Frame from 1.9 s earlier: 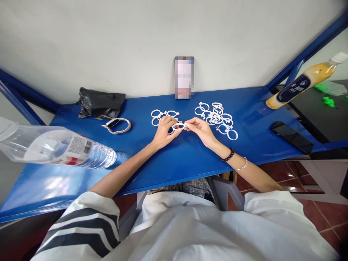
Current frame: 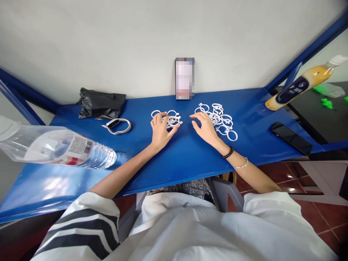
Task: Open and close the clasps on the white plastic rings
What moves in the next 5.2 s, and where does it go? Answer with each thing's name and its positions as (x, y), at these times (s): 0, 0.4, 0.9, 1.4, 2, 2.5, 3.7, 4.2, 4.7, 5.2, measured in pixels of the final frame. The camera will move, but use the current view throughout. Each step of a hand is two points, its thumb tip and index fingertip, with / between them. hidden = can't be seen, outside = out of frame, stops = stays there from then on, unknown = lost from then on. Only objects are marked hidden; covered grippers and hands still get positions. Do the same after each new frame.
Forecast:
white plastic clasp ring: (199, 110) (199, 110) (196, 109) (181, 124) (181, 127) stops
left hand: (177, 123)/(173, 119) (174, 123)/(169, 118) (175, 125)/(171, 116) (178, 125)/(180, 120) (185, 134)/(183, 118) (184, 131)/(178, 124) (183, 130)/(180, 122) (183, 129)/(180, 126) (179, 124)/(179, 133) (180, 126)/(178, 133)
right hand: (193, 120)/(188, 118) (200, 116)/(200, 115) (201, 112)/(197, 113) (188, 122)/(185, 123) (187, 125)/(187, 126) (186, 126)/(185, 124) (188, 123)/(185, 122) (188, 123)/(188, 126) (185, 124)/(187, 127) (184, 125)/(188, 128)

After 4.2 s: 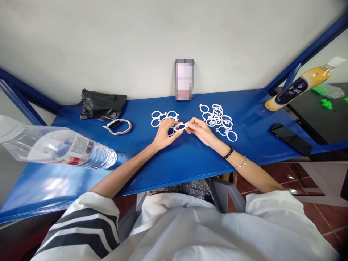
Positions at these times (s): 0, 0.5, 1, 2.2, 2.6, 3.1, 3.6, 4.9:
white plastic clasp ring: (180, 127) (179, 127) (178, 128) (173, 123) (175, 124) hidden hidden hidden
white plastic clasp ring: (204, 109) (204, 109) (204, 109) (204, 109) (186, 111) (176, 124) (180, 123) (180, 125)
left hand: (183, 129)/(180, 127) (179, 125)/(179, 133) (180, 127)/(178, 134) (176, 125)/(172, 117) (178, 125)/(176, 118) (182, 129)/(180, 124) (181, 128)/(179, 129) (183, 132)/(179, 118)
right hand: (188, 124)/(188, 127) (185, 124)/(187, 128) (184, 126)/(188, 129) (199, 116)/(196, 114) (191, 120)/(183, 116) (186, 131)/(179, 127) (189, 123)/(186, 122) (188, 124)/(187, 122)

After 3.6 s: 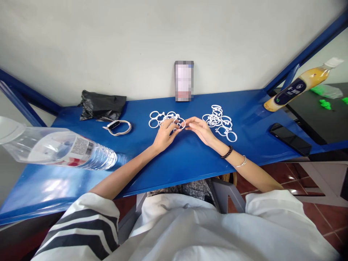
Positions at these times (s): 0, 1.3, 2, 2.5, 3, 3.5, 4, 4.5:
white plastic clasp ring: (180, 123) (180, 126) (180, 129) (178, 129) (178, 131) (179, 129) (173, 124) (174, 124)
left hand: (180, 129)/(179, 130) (183, 132)/(178, 118) (181, 130)/(179, 132) (179, 128)/(176, 135) (178, 129)/(176, 137) (181, 131)/(179, 132) (175, 127)/(172, 119) (175, 128)/(173, 117)
right hand: (189, 124)/(186, 123) (187, 124)/(187, 123) (187, 125)/(188, 127) (183, 127)/(186, 134) (184, 128)/(187, 136) (185, 124)/(186, 133) (204, 120)/(202, 115) (205, 120)/(199, 117)

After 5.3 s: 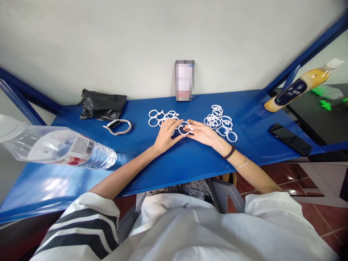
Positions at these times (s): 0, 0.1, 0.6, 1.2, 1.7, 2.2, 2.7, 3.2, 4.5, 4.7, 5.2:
white plastic clasp ring: (184, 128) (184, 128) (180, 126) (179, 125) (180, 125) (182, 124) (191, 118) stops
left hand: (185, 135)/(184, 120) (186, 135)/(184, 122) (184, 130)/(178, 124) (182, 127)/(179, 125) (180, 126)/(179, 126) (179, 124)/(179, 125) (191, 117)/(190, 120) (193, 115)/(189, 120) (192, 115)/(184, 126) stops
right hand: (189, 126)/(187, 122) (189, 126)/(188, 122) (187, 125)/(187, 123) (188, 123)/(188, 125) (188, 123)/(189, 125) (189, 121)/(190, 125) (197, 116)/(197, 120) (196, 116)/(197, 120) (195, 113)/(197, 124) stops

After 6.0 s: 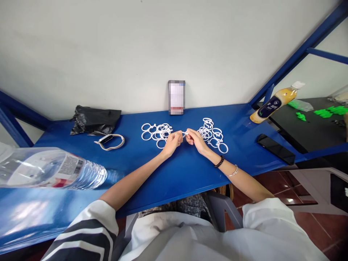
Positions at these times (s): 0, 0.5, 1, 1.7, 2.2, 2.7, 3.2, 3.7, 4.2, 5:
white plastic clasp ring: (183, 133) (184, 135) (172, 130) hidden hidden hidden hidden hidden hidden hidden
white plastic clasp ring: hidden hidden (208, 122) (184, 131) (185, 133) (181, 131) (183, 132) (182, 133) (182, 135) (182, 137)
left hand: (184, 129)/(178, 140) (189, 139)/(188, 141) (174, 134)/(176, 134) (187, 138)/(185, 124) (188, 138)/(184, 127) (185, 134)/(181, 130) (186, 135)/(184, 133) (185, 134)/(183, 136) (185, 134)/(182, 138) (186, 137)/(182, 139)
right hand: (186, 128)/(190, 138) (196, 124)/(195, 128) (207, 122)/(207, 122) (188, 128)/(186, 129) (190, 126)/(187, 132) (189, 128)/(185, 126) (189, 128)/(188, 129) (188, 129)/(188, 130) (187, 130)/(187, 131) (188, 132)/(191, 135)

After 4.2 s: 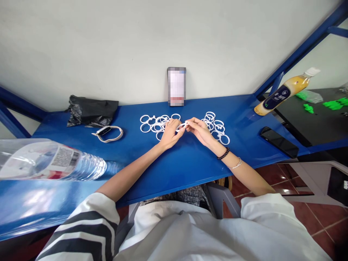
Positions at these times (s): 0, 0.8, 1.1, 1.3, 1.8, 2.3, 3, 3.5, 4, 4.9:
white plastic clasp ring: (182, 127) (182, 129) (183, 128) (182, 126) (175, 125) hidden hidden hidden hidden hidden
white plastic clasp ring: hidden hidden hidden hidden (200, 126) (199, 119) (186, 127) (181, 125) (182, 126) (184, 127)
left hand: (185, 126)/(182, 130) (186, 129)/(182, 132) (187, 130)/(184, 129) (186, 129)/(183, 122) (175, 126)/(174, 117) (179, 126)/(183, 119) (190, 132)/(188, 120) (185, 128)/(180, 120) (186, 129)/(183, 120) (191, 131)/(185, 123)
right hand: (188, 121)/(187, 123) (188, 124)/(191, 127) (189, 121)/(187, 123) (190, 119)/(186, 122) (198, 128)/(195, 120) (197, 121)/(195, 111) (188, 121)/(184, 121) (186, 121)/(190, 128) (188, 122)/(188, 122) (189, 123)/(188, 123)

